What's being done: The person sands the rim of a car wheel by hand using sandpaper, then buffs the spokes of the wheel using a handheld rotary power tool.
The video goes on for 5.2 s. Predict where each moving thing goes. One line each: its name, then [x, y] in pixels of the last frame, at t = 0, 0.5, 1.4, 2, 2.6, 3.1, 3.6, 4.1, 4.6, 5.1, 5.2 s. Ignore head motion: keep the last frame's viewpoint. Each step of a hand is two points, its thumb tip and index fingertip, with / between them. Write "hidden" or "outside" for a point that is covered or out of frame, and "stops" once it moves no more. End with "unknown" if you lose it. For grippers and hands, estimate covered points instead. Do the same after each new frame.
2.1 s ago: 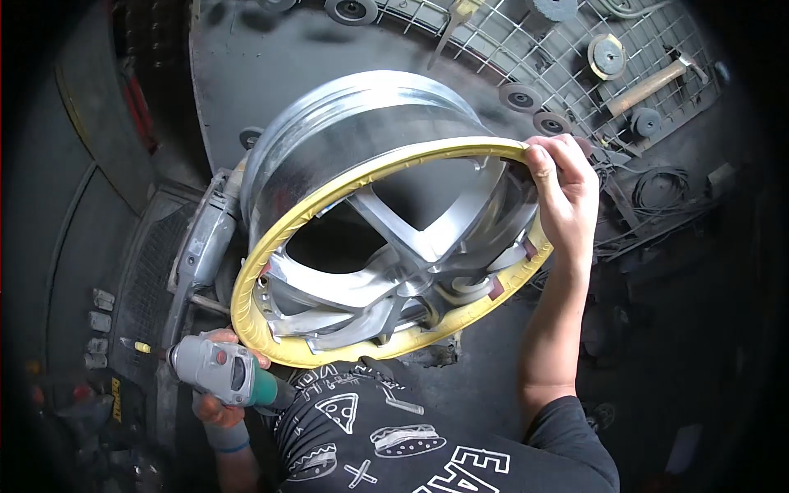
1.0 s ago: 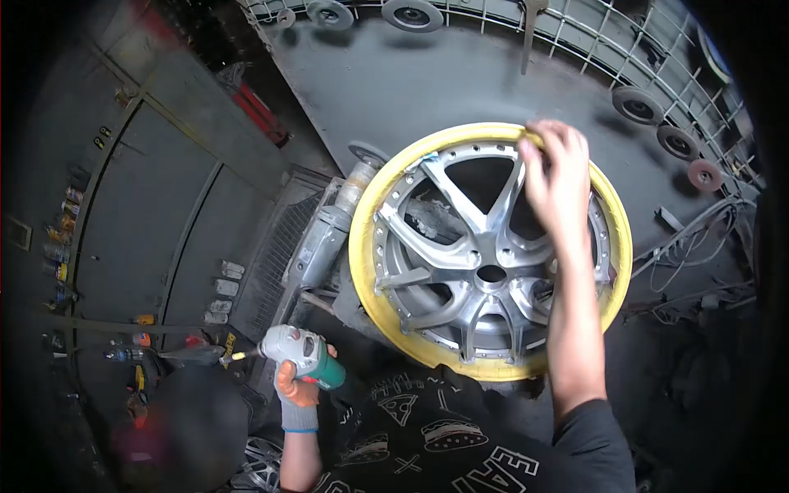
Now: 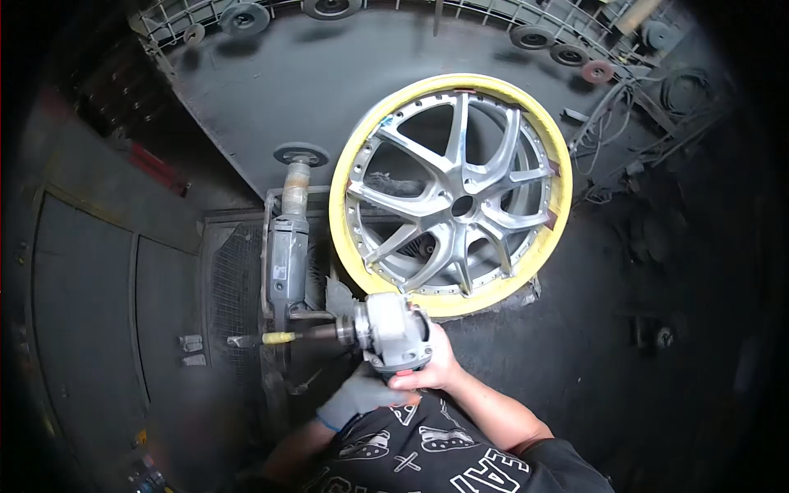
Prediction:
grey and green rotary power tool: [387, 330] [462, 356] [440, 288] [457, 261] [441, 258] [411, 267] [368, 257] [359, 255] [346, 249] [354, 263] [358, 267]
left hand: [411, 390]/[409, 354] [428, 420]/[442, 395] [445, 309]/[456, 268] [464, 279]/[466, 257] [444, 284]/[450, 259] [406, 283]/[409, 274] [377, 284]/[382, 263] [373, 279]/[391, 260] [347, 262]/[374, 250] [355, 294]/[383, 270] [355, 293]/[384, 272]
right hand: [387, 388]/[386, 315] [465, 432]/[443, 348] [439, 328]/[441, 279] [501, 267]/[454, 255] [475, 266]/[445, 256] [445, 267]/[427, 255] [394, 265]/[393, 250] [369, 272]/[386, 247] [357, 281]/[374, 245] [371, 282]/[382, 244] [373, 287]/[385, 248]

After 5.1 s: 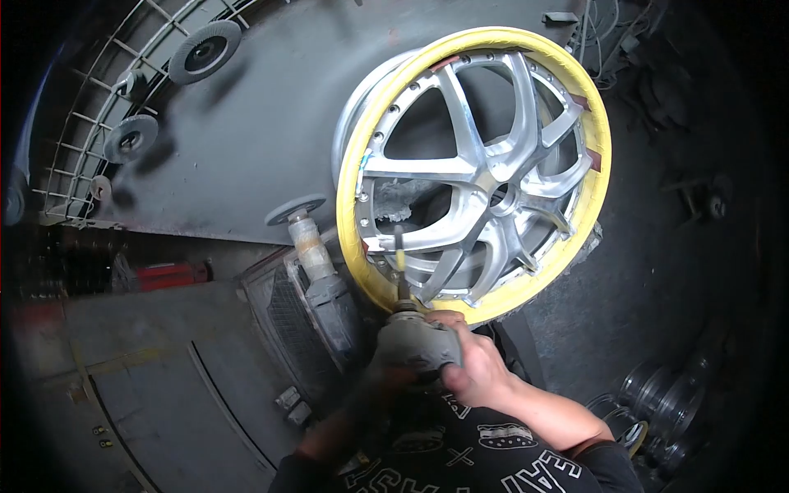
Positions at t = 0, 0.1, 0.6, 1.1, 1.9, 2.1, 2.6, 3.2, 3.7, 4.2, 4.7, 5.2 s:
grey and green rotary power tool: [414, 341] [420, 343] [414, 351] [404, 352] [395, 355] [409, 360] [410, 356] [405, 355] [415, 359] [415, 368] [401, 370] [419, 359]
left hand: [429, 369]/[445, 321] [428, 371]/[447, 324] [411, 373]/[440, 330] [394, 370]/[435, 328] unknown
right hand: [441, 364]/[435, 314] [446, 365]/[440, 315] [435, 381]/[433, 328] [430, 382]/[425, 325] [423, 381]/[416, 328] [434, 384]/[428, 332] [432, 383]/[427, 332] [432, 382]/[425, 331] [442, 389]/[433, 333] [427, 400]/[437, 348] [416, 398]/[430, 347] [455, 384]/[438, 333]

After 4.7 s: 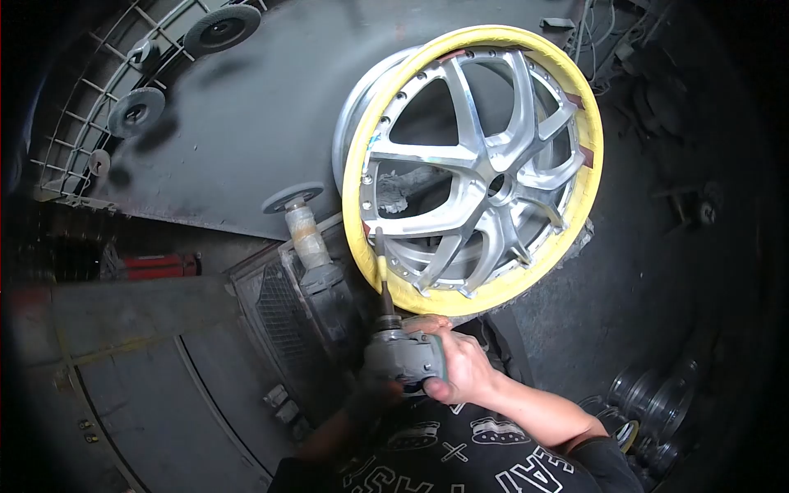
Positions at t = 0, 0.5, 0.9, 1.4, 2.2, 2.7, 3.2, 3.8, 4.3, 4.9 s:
grey and green rotary power tool: [402, 354] [423, 339] [462, 332] [469, 327] [472, 324] [445, 327] [463, 328] [511, 308] [532, 281] [524, 291]
left hand: [412, 375]/[443, 323] [430, 373]/[450, 314] [476, 362]/[479, 318] [483, 355]/[483, 307] [478, 356]/[479, 313] [456, 359]/[458, 311] [481, 357]/[478, 309] [531, 335]/[516, 303] [541, 306]/[528, 273] [506, 298]/[514, 291]
right hand: [417, 382]/[430, 331] [463, 359]/[441, 313] [497, 349]/[473, 305] [513, 339]/[477, 299] [503, 341]/[474, 303] [481, 346]/[455, 303] [509, 342]/[471, 304] [569, 314]/[505, 287] [569, 286]/[528, 272] [568, 286]/[533, 262]

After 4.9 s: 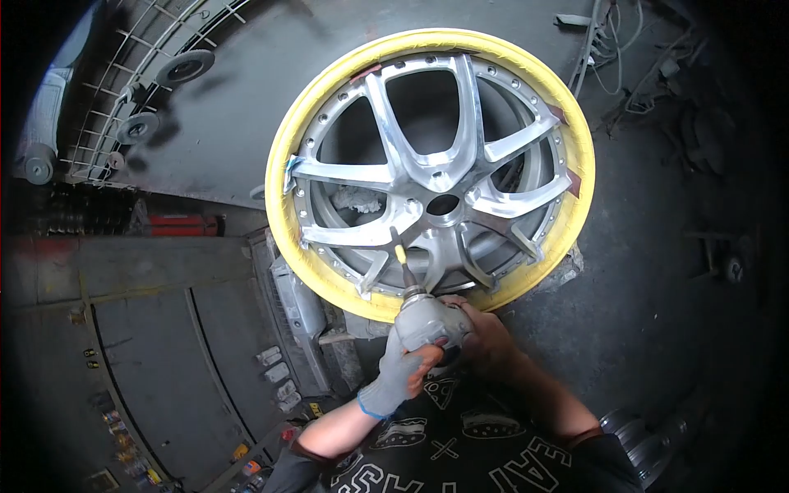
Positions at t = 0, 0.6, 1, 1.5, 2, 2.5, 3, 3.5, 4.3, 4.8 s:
grey and green rotary power tool: [429, 324] [458, 310] [477, 301] [474, 311] [454, 324] [448, 329] [434, 338] [395, 348] [393, 346] [402, 342]
left hand: [408, 326]/[438, 318] [444, 316]/[464, 310] [492, 326]/[481, 293] [494, 331]/[474, 300] [477, 342]/[465, 309] [467, 353]/[454, 313] [445, 365]/[433, 318] [400, 377]/[398, 335] [377, 360]/[389, 328] [378, 363]/[437, 315]
right hand: [458, 338]/[445, 298] [479, 329]/[458, 300] [487, 318]/[461, 303] [501, 313]/[457, 300] [495, 328]/[441, 308] [494, 340]/[436, 312] [462, 351]/[428, 313] [420, 369]/[403, 324] [412, 360]/[407, 329] [436, 347]/[414, 318]

